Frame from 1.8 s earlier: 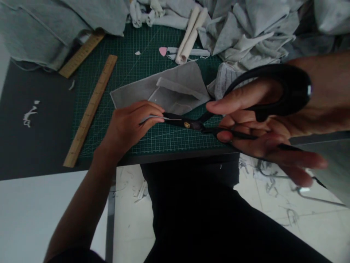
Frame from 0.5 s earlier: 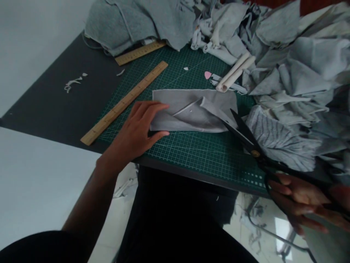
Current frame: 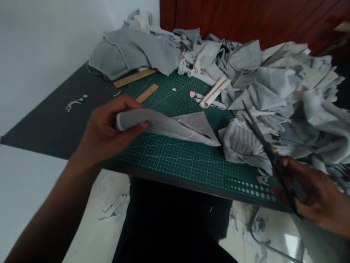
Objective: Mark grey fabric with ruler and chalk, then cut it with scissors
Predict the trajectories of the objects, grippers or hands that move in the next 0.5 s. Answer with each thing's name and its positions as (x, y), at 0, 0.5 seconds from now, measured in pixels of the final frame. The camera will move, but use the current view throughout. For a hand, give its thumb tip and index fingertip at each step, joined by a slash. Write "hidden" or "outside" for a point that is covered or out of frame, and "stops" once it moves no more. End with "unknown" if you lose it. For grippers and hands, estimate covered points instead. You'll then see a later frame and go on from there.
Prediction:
grey fabric piece with chalk marks: (167, 126) (133, 142)
left hand: (153, 125)/(145, 119) (174, 102)/(174, 102)

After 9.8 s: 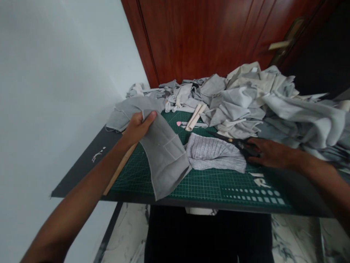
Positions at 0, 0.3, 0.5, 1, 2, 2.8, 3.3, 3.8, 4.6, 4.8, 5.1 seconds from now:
grey fabric piece with chalk marks: (165, 155) (166, 147) (161, 141) (154, 129) (153, 141) (151, 104) (152, 78) (183, 164) (186, 162) stops
left hand: (158, 112)/(154, 122) (155, 100)/(153, 114) (150, 85)/(150, 106) (162, 96)/(159, 95) (154, 170)/(157, 162) (137, 39)/(140, 51) (75, 7)/(90, 26) (138, 197)/(149, 202) (188, 168)/(190, 155) (184, 163)/(179, 147) (174, 156)/(157, 142)
right hand: (247, 154)/(245, 146) (246, 156)/(241, 147) (245, 156)/(240, 146) (244, 156)/(239, 146) (236, 159)/(232, 151) (180, 126)/(178, 124) (215, 87)/(212, 88) (232, 182)/(218, 174) (213, 178)/(207, 179) (213, 176)/(205, 171) (204, 160)/(201, 147)

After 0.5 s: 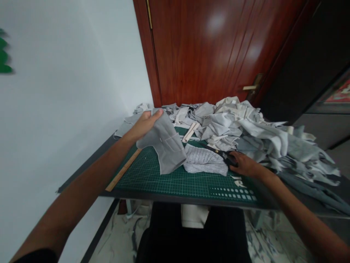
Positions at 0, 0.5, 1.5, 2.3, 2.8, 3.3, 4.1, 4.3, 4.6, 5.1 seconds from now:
grey fabric piece with chalk marks: (165, 144) (159, 137) (155, 148) (161, 118) (164, 104) (180, 166) (182, 165) (181, 165) (181, 164) (183, 168)
left hand: (163, 108)/(160, 120) (168, 114)/(165, 113) (154, 172)/(157, 166) (160, 86)/(159, 89) (136, 73)/(134, 76) (142, 187)/(148, 198) (183, 171)/(185, 160) (180, 166)/(176, 153) (172, 160)/(160, 148) (171, 157)/(167, 162)
right hand: (229, 165)/(226, 156) (228, 164)/(224, 156) (220, 163)/(218, 157) (179, 135)/(177, 135) (201, 111)/(200, 111) (217, 181)/(206, 174) (203, 177)/(198, 178) (203, 176)/(197, 173) (195, 163)/(193, 153) (191, 156)/(188, 150)

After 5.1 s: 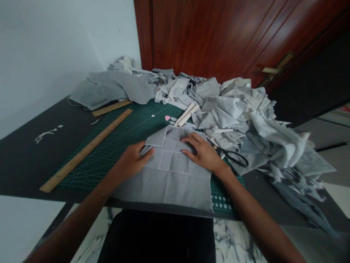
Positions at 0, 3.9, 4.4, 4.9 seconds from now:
black tailor's scissors: (223, 152) (202, 156) (201, 159) (199, 159)
left hand: (154, 149)/(147, 156) (144, 143)/(147, 136) unknown
right hand: (182, 151)/(180, 143) (216, 180)/(206, 162) (214, 183)/(205, 170) (211, 185)/(203, 171)

